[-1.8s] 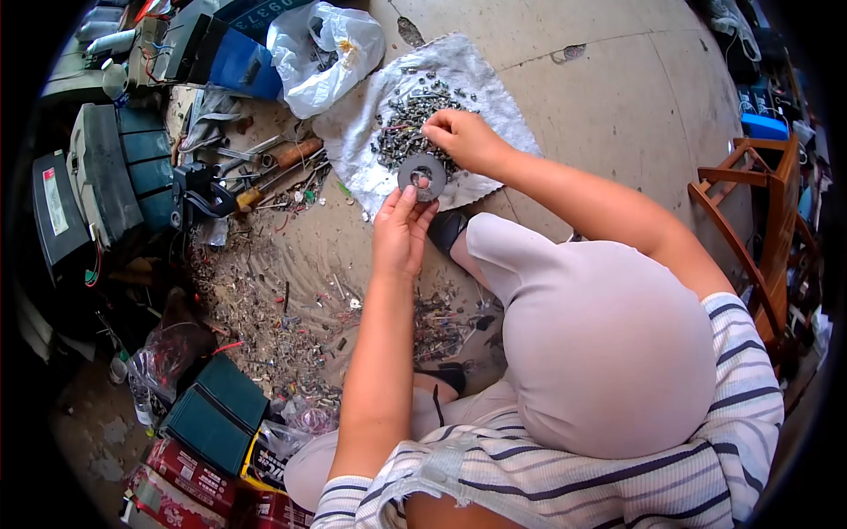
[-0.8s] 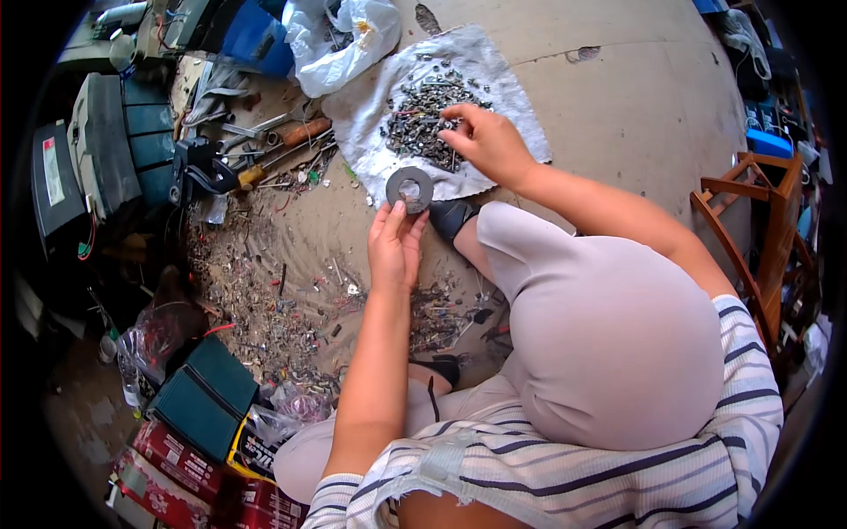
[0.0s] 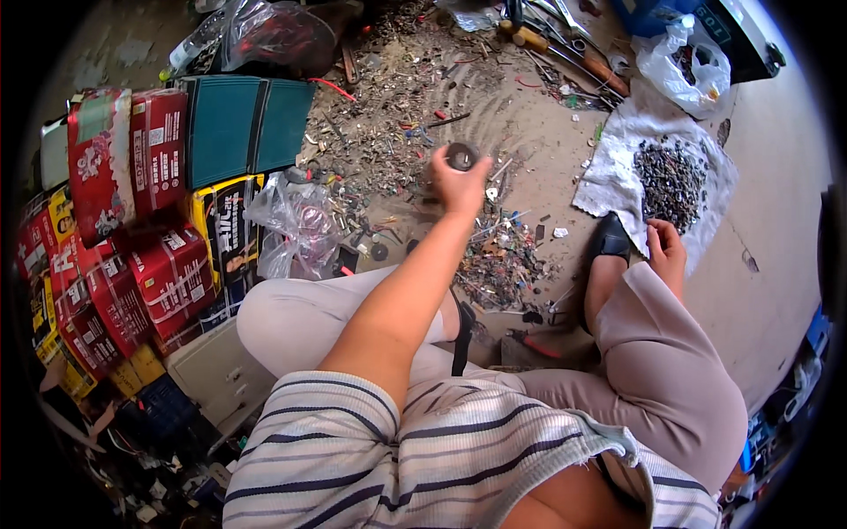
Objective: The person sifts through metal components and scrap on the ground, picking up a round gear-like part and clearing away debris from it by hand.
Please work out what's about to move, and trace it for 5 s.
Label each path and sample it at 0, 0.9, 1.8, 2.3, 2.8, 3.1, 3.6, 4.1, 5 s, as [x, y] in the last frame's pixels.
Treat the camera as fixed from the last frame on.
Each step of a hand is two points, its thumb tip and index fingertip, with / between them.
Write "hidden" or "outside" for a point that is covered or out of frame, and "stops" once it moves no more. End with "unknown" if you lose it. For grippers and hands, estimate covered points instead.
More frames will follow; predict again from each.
dark gray ring magnet: [461, 157] [379, 157] [433, 112] [570, 151] [645, 179] [650, 181] [652, 182] [658, 196] [641, 191]
left hand: [488, 161]/[448, 149] [401, 153]/[363, 151] [405, 104]/[435, 104] [539, 123]/[587, 141] [640, 161]/[647, 167] [648, 163]/[652, 171] [646, 180]/[645, 171] [655, 201]/[655, 177] [642, 207]/[642, 171]
right hand: [650, 228]/[648, 223] [645, 230]/[643, 226] [642, 206]/[641, 202] [632, 167]/[617, 162] [671, 164]/[646, 166] [683, 176]/[658, 163] [677, 184]/[673, 169] [674, 194]/[675, 182] [692, 164]/[689, 162]

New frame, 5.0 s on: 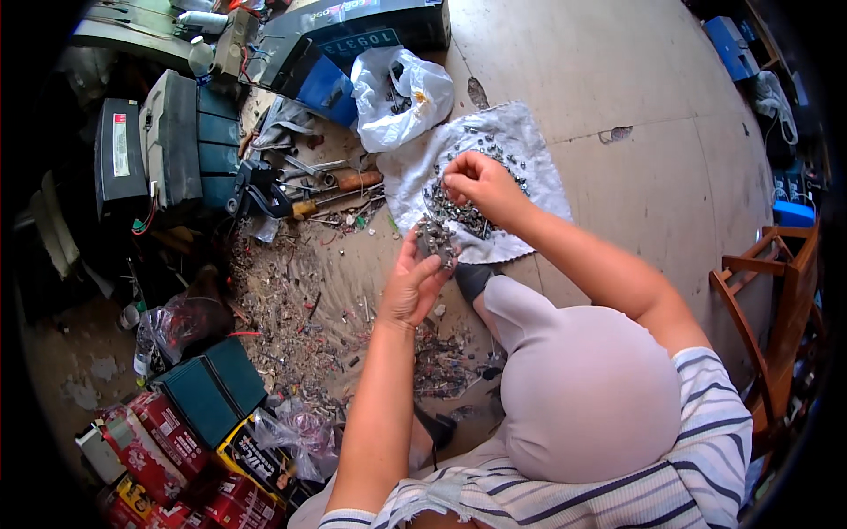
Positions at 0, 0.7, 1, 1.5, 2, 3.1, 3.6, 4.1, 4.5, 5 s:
dark gray ring magnet: [434, 243] [449, 224] [453, 217] [465, 209] [462, 209] [453, 227] [453, 238] [460, 223] [465, 222] [449, 223]
left hand: [438, 257]/[428, 224] [468, 238]/[435, 197] [470, 233]/[435, 192] [481, 229]/[443, 195] [481, 227]/[444, 198] [465, 250]/[445, 203] [451, 243]/[461, 213] [455, 218]/[461, 215] [457, 221]/[464, 217] [440, 222]/[448, 220]
right hand: [446, 178]/[446, 177] [462, 175]/[458, 195] [466, 176]/[458, 202] [478, 173]/[464, 190] [473, 175]/[472, 195] [472, 180]/[478, 173] [444, 220]/[444, 214] [448, 190]/[450, 202] [451, 183]/[459, 206] [479, 163]/[491, 165]

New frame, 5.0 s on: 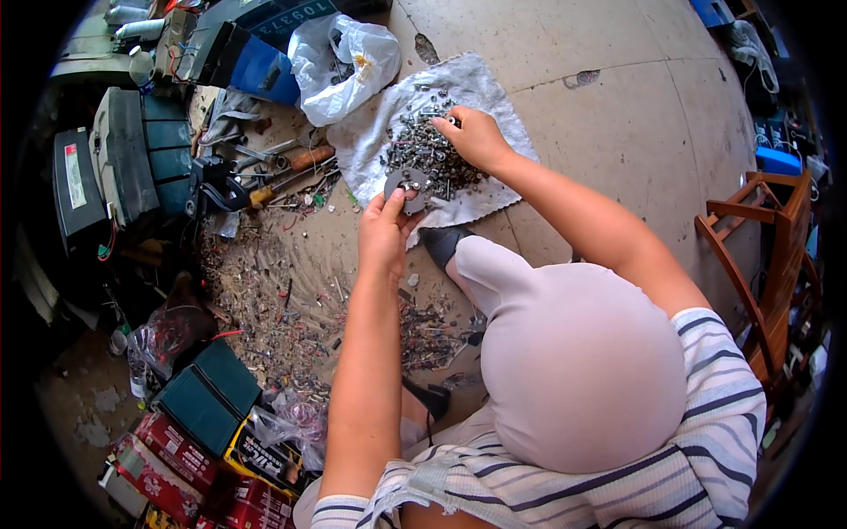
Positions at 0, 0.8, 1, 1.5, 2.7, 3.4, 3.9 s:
dark gray ring magnet: [408, 189] [408, 182] [408, 174] [413, 178] [403, 167] [419, 163] [413, 169]
left hand: [398, 189]/[406, 186] [399, 186]/[405, 182] [405, 184]/[406, 179] [416, 193]/[407, 180] [397, 180]/[387, 178] [413, 179]/[411, 175] [406, 186]/[396, 179]
right hand: [433, 121]/[447, 122] [429, 151]/[430, 140] [417, 179]/[426, 156] [419, 179]/[427, 159] [431, 144]/[433, 144] [435, 134]/[438, 155] [428, 133]/[443, 145]

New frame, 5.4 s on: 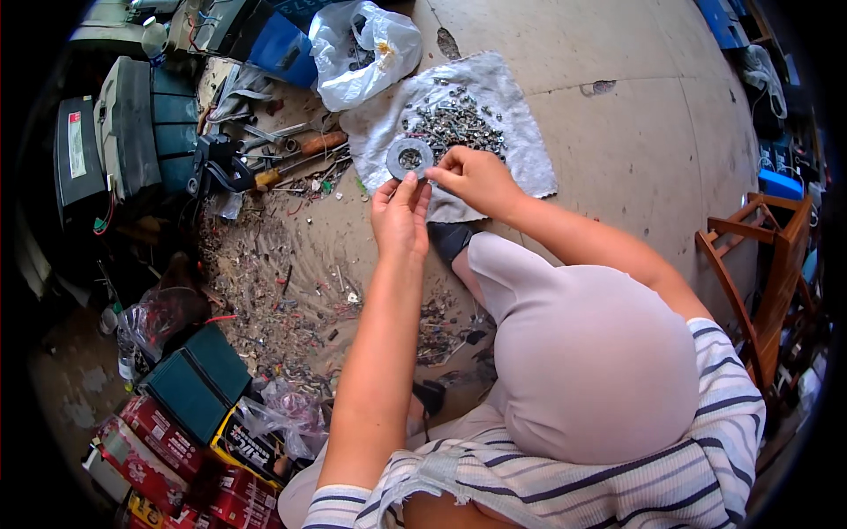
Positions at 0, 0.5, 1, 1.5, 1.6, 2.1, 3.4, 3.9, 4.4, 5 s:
dark gray ring magnet: [409, 159] [418, 175] [409, 216] [294, 320] [289, 340] [281, 322] [282, 252] [318, 226] [377, 198] [385, 200]
left hand: [409, 174]/[401, 175] [412, 193]/[406, 185] [390, 234]/[393, 218] [302, 311]/[299, 313] [295, 333]/[290, 342] [291, 317]/[273, 328] [298, 252]/[268, 251] [291, 236]/[313, 215] [343, 201]/[389, 180] [355, 202]/[404, 194]
right hand: [435, 171]/[449, 170] [436, 164]/[435, 150] [418, 200]/[411, 197] [439, 214]/[434, 208] [442, 220]/[437, 217] [451, 228]/[448, 226] [452, 238]/[450, 234] [404, 204]/[400, 199] [398, 156]/[381, 170] [417, 203]/[399, 177]

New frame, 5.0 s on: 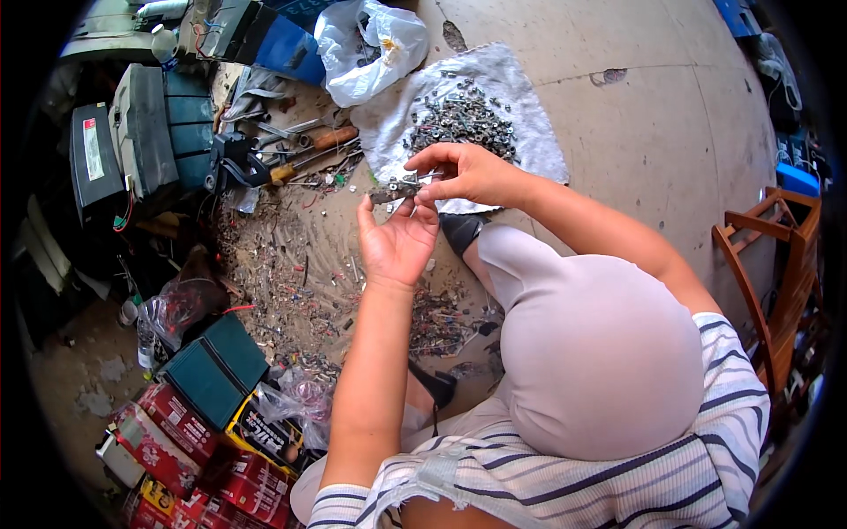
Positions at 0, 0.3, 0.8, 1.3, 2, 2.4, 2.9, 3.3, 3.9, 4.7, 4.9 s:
dark gray ring magnet: [396, 192] [405, 188] [430, 191] [434, 184] [423, 190] [425, 191] [428, 192] [426, 192] [428, 186] [438, 179] [442, 184]
left hand: [366, 194]/[415, 186] [377, 190]/[424, 182] [403, 184]/[448, 186] [402, 182]/[451, 185] [393, 187]/[442, 187] [393, 188]/[443, 189] [396, 188]/[445, 191] [398, 190]/[443, 192] [410, 184]/[425, 175] [449, 193]/[421, 159] [452, 199]/[424, 166]
right hand: [425, 195]/[408, 170] [428, 201]/[413, 169] [424, 174]/[423, 170] [475, 123]/[467, 144] [485, 140]/[466, 137] [476, 156]/[472, 129] [473, 158]/[459, 108] [473, 151]/[462, 132] [396, 104]/[396, 108] [442, 163]/[436, 157] [447, 166]/[442, 160]

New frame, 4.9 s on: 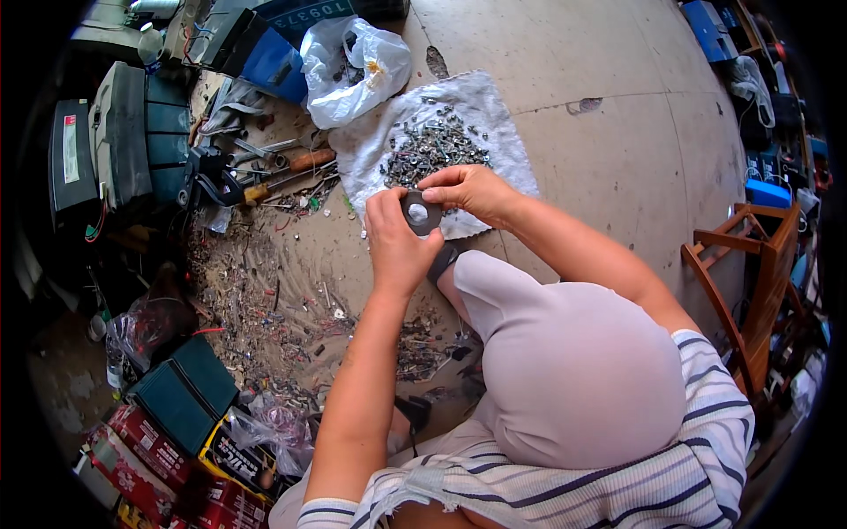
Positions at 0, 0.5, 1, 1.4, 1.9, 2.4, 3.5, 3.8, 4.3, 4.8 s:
dark gray ring magnet: [420, 212] [394, 209] [384, 207] [392, 224] [371, 244] [320, 328] [283, 321] [259, 333] [256, 316] [253, 333]
left hand: [430, 226]/[404, 193] [390, 210]/[391, 201] [353, 211]/[403, 199] [362, 224]/[411, 214] [339, 252]/[382, 229] [316, 322]/[321, 330] [293, 316]/[271, 321] [269, 324]/[251, 335] [269, 309]/[246, 313] [263, 323]/[243, 332]
right hand: [426, 194]/[420, 187] [434, 181]/[431, 176] [418, 199]/[408, 186] [420, 222]/[412, 216] [438, 176]/[435, 169] [461, 178]/[455, 161] [469, 210]/[463, 204] [466, 214]/[460, 208] [469, 222]/[465, 215] [472, 225]/[468, 218]

